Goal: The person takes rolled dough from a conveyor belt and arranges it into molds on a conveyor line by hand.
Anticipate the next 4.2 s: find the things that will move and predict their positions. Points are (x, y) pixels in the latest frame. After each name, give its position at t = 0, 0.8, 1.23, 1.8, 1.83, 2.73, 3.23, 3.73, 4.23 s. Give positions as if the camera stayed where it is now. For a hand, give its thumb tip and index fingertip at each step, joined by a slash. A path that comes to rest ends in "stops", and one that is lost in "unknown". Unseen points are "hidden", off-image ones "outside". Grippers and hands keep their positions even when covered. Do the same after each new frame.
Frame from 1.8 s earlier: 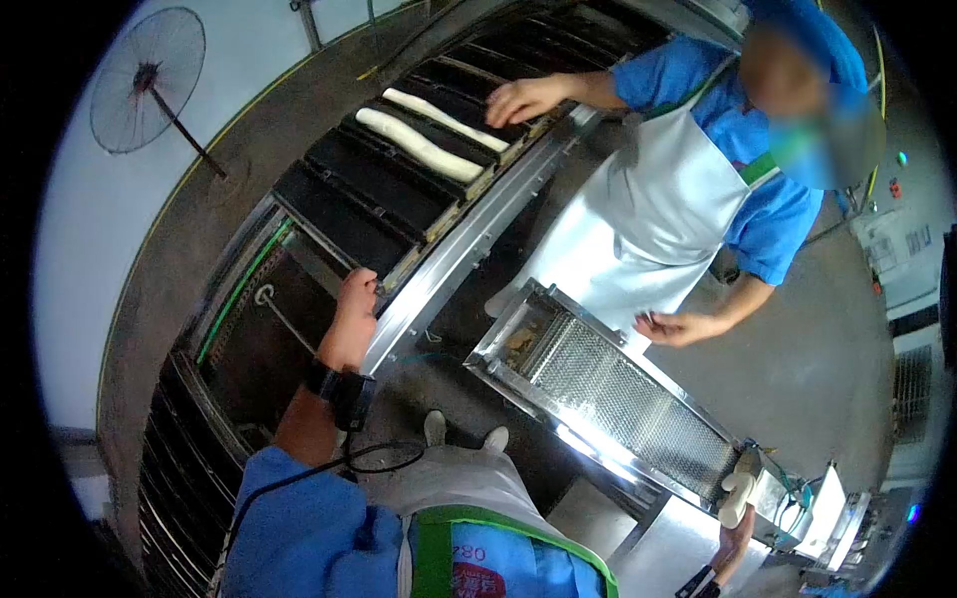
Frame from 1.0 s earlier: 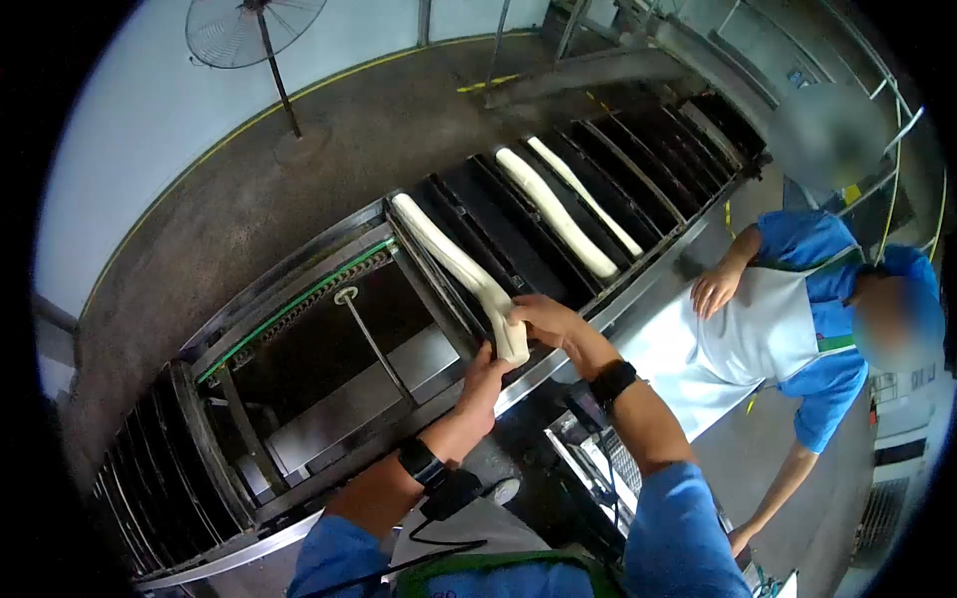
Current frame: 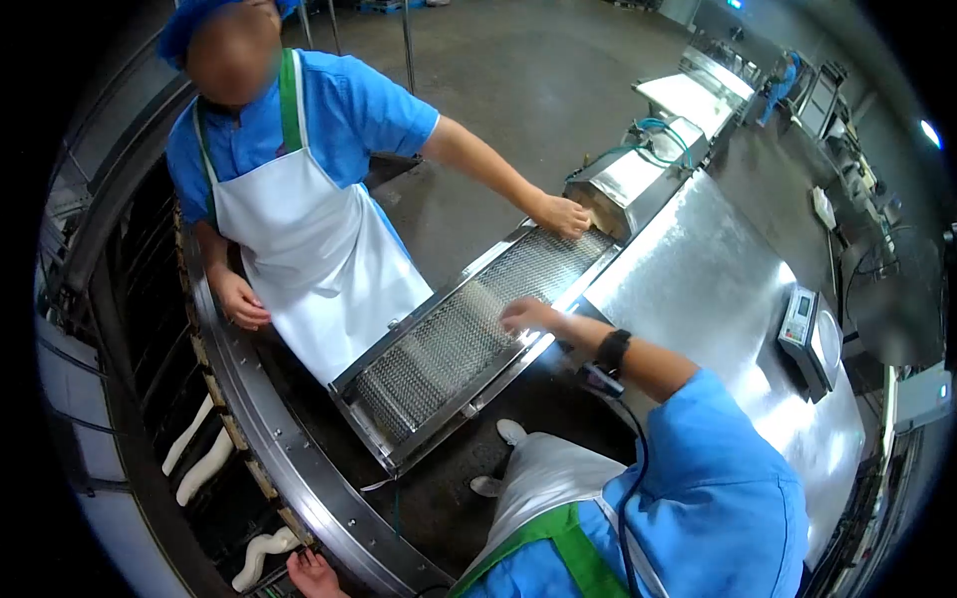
rolled white dough log: hidden hidden hidden hidden hidden (588, 218) (614, 249) (393, 442) outside
left hand: (290, 560)/(293, 548) (294, 579)/(305, 580) (299, 578)/(301, 571) (308, 583)/(313, 576) (310, 584)/(315, 578) outside/(324, 595) outside outside outside
right hand: (501, 323)/(500, 323) (566, 254)/(567, 255) (599, 250)/(591, 235) (576, 255)/(586, 253) (574, 256)/(586, 252) (604, 246)/(597, 230) (620, 241)/(612, 248) (553, 424)/(499, 392) outside

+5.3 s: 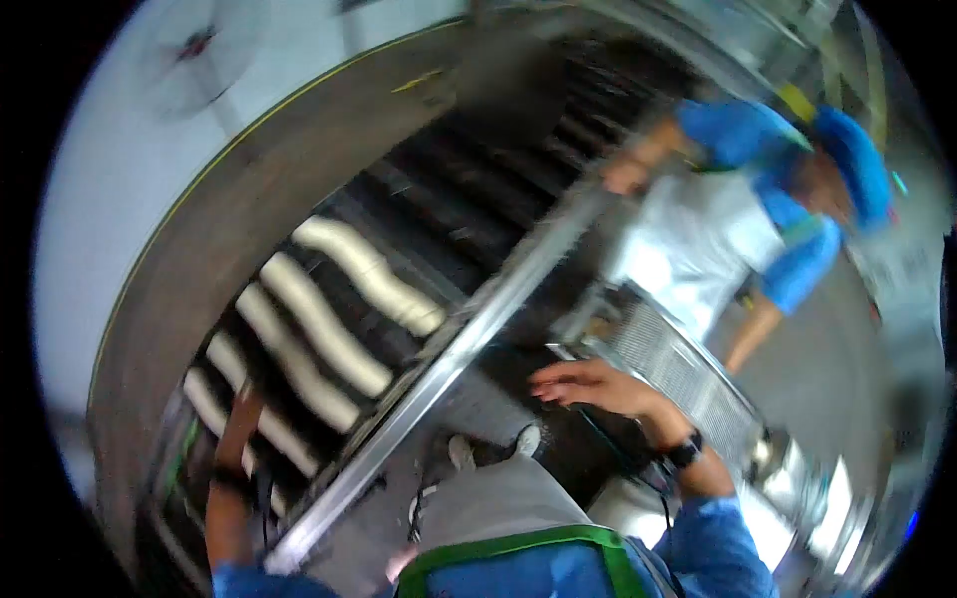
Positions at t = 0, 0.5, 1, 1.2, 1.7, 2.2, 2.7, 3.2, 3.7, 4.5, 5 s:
rolled white dough log: (763, 448) (763, 448) (763, 448) (763, 448) (738, 410) (740, 384) (795, 308) (804, 221) (611, 112) (501, 203) (501, 203)
left hand: (258, 405)/(258, 397) (403, 331)/(407, 304) (559, 323)/(546, 294) (567, 324)/(553, 296) (615, 326)/(599, 302) unknown
right hand: (559, 393)/(541, 380) (697, 397)/(682, 388) (734, 426)/(729, 421) (739, 441)/(752, 431) (761, 443)/(770, 428) (769, 417)/(773, 410) (812, 327)/(807, 327) (825, 231)/(818, 226) (654, 113)/(643, 116) (638, 232)/(627, 230) (735, 370)/(730, 369)

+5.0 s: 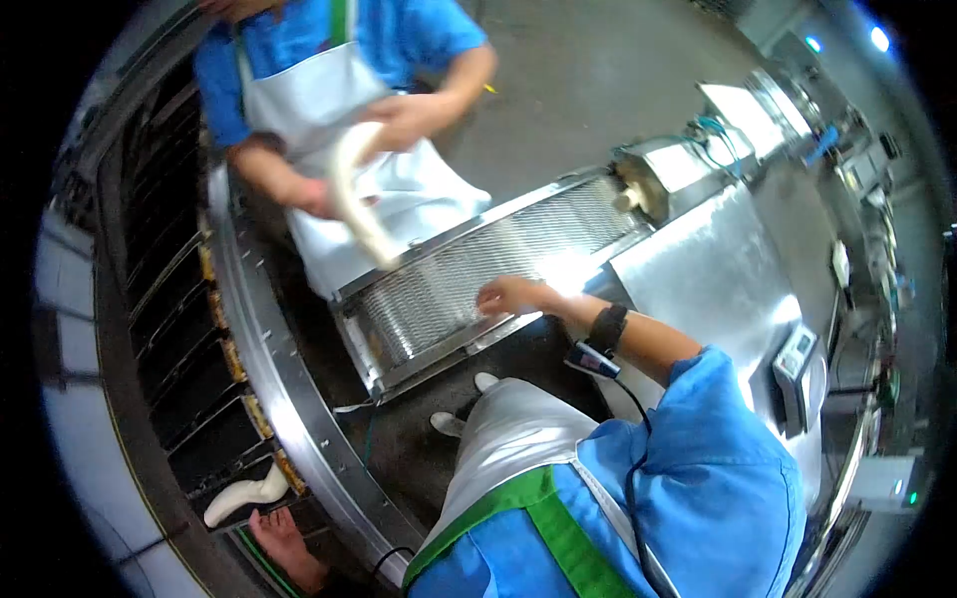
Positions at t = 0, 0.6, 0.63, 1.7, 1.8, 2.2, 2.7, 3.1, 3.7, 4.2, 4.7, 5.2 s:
rolled white dough log: (628, 197) (629, 216) (626, 219) (194, 490) (206, 482) (205, 471) (222, 471) stops
left hand: (250, 509)/(260, 508) (272, 522)/(266, 514) (267, 520)/(265, 514) (260, 527)/(264, 516) (259, 527)/(263, 516) (250, 525)/(257, 514) (254, 530)/(257, 518) (248, 522)/(256, 509) (256, 517)/(250, 511) (233, 509)/(249, 505) (237, 497)/(252, 496) (245, 490)/(259, 488)
right hand: (483, 309)/(481, 304) (621, 225)/(624, 216) (622, 225)/(624, 218) (207, 453)/(201, 449) (215, 443)/(208, 445) (242, 452)/(230, 451) (294, 515)/(276, 506) (415, 294)/(411, 271) (600, 180)/(608, 181) (605, 180)/(620, 180) (599, 176)/(622, 182) (600, 165)/(615, 174)

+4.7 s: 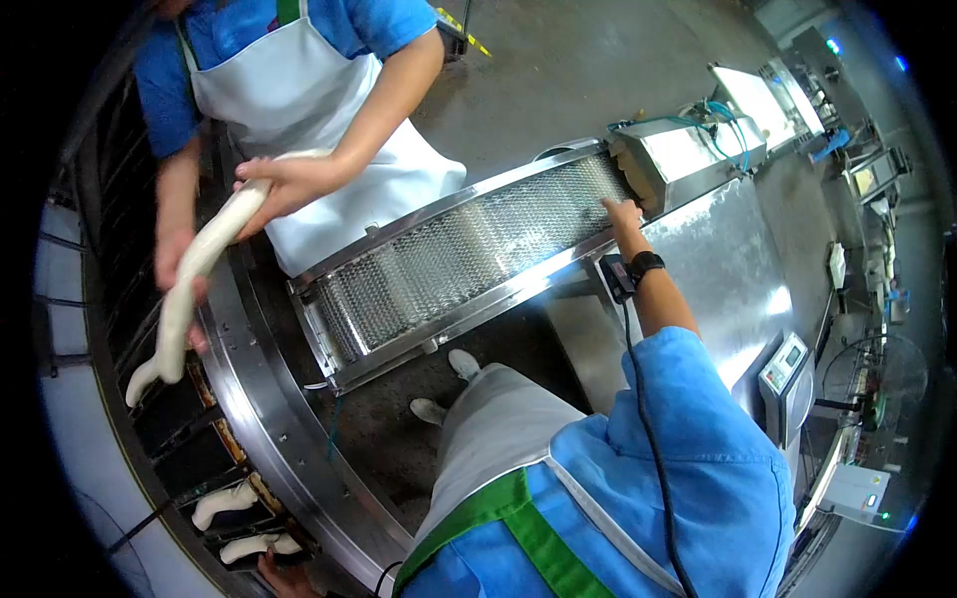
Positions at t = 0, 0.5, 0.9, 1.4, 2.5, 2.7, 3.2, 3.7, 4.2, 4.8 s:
rolled white dough log: hidden (613, 175) (625, 204) (535, 221) (176, 503) (185, 491) (139, 436) hidden hidden hidden
rolled white dough log: hidden hidden hidden hidden hidden hidden (528, 54) (528, 54) (518, 64) (497, 86)
left hand: (256, 554)/(265, 544) (263, 550)/(271, 539) (284, 568)/(291, 562) (285, 585)/(285, 577) (231, 494)/(222, 486) (230, 489)/(222, 484) (171, 386)/(163, 379) (227, 178)/(228, 172) (262, 132)/(258, 132) (255, 147)/(251, 148)
right hand: (599, 200)/(623, 206) (603, 188)/(618, 195) (637, 202)/(635, 202) (616, 210)/(594, 197) (206, 344)/(212, 345) (220, 279)/(228, 281) (269, 149)/(272, 160) (462, 81)/(466, 88) (552, 73)/(550, 56) (547, 67)/(546, 62)

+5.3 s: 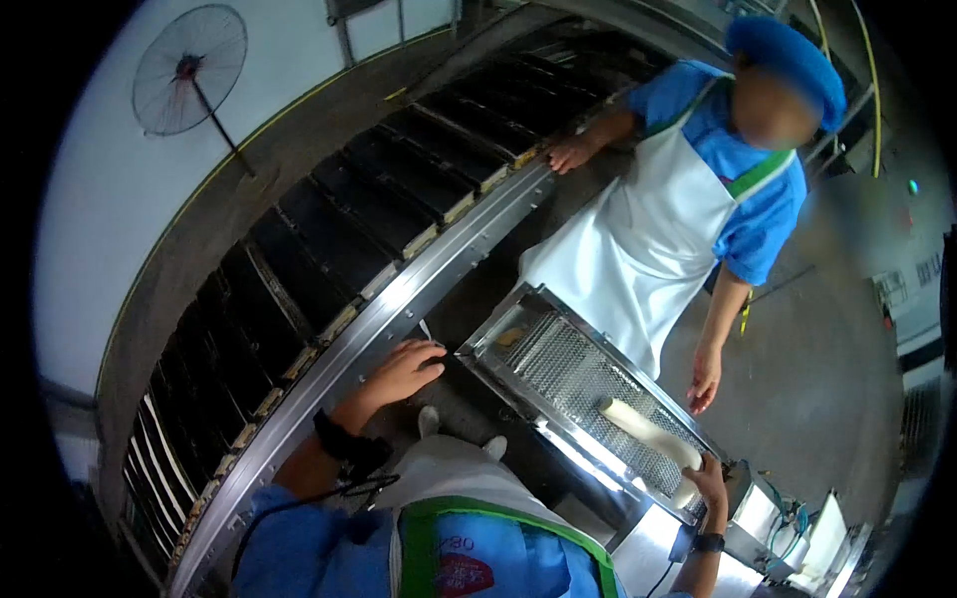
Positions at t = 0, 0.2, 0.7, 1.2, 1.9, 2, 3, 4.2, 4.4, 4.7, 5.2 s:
rolled white dough log: (653, 434) (653, 445) (614, 390) (594, 390) (150, 197) (160, 158) (389, 262) stops
rolled white dough log: hidden hidden hidden hidden hidden hidden hidden (687, 549) (701, 534) (518, 336) (341, 286)
left hand: (441, 371)/(442, 353) (440, 374)/(442, 353) (281, 357)/(265, 331) (244, 434)/(238, 414) (236, 422)/(214, 396) (245, 433)/(228, 401) (292, 386)/(294, 361) (406, 359)/(412, 346) (383, 379)/(381, 360) (359, 389)/(360, 363) (339, 348)/(339, 322)
right hand: (686, 476)/(694, 463) (679, 465)/(682, 452) (660, 418)/(660, 384) (667, 439)/(670, 381) (180, 159)/(217, 137) (200, 110)/(248, 93) (463, 173)/(471, 177) (691, 541)/(692, 534) (711, 539)/(709, 519) (525, 423)/(539, 343) (437, 354)/(436, 333)

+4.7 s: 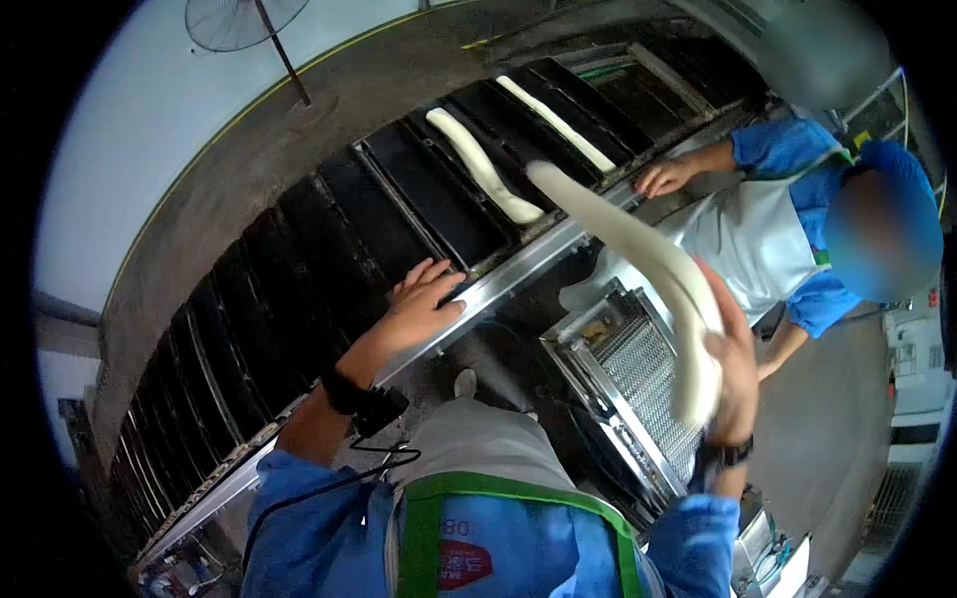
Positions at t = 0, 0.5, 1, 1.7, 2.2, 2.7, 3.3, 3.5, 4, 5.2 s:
rolled white dough log: (658, 262) (432, 194) stops
rolled white dough log: hidden hidden hidden hidden hidden hidden (748, 501) (748, 501) (732, 487) (453, 180)
left hand: (459, 306)/(456, 278) (431, 260)/(430, 232) (476, 256)/(468, 242) (429, 247)/(417, 260) (464, 252)/(458, 262) (490, 227)/(481, 242) (543, 256)/(526, 260) (522, 262)/(507, 250) (463, 260)/(455, 260) (447, 229)/(455, 207)
right hand: (707, 339)/(694, 269) (566, 271)/(556, 251) (714, 457)/(708, 455) (723, 502)/(720, 505) (725, 504)/(721, 502) (714, 505)/(711, 504) (716, 508)/(713, 507) (724, 505)/(718, 505) (731, 492)/(731, 485) (546, 235)/(537, 226)

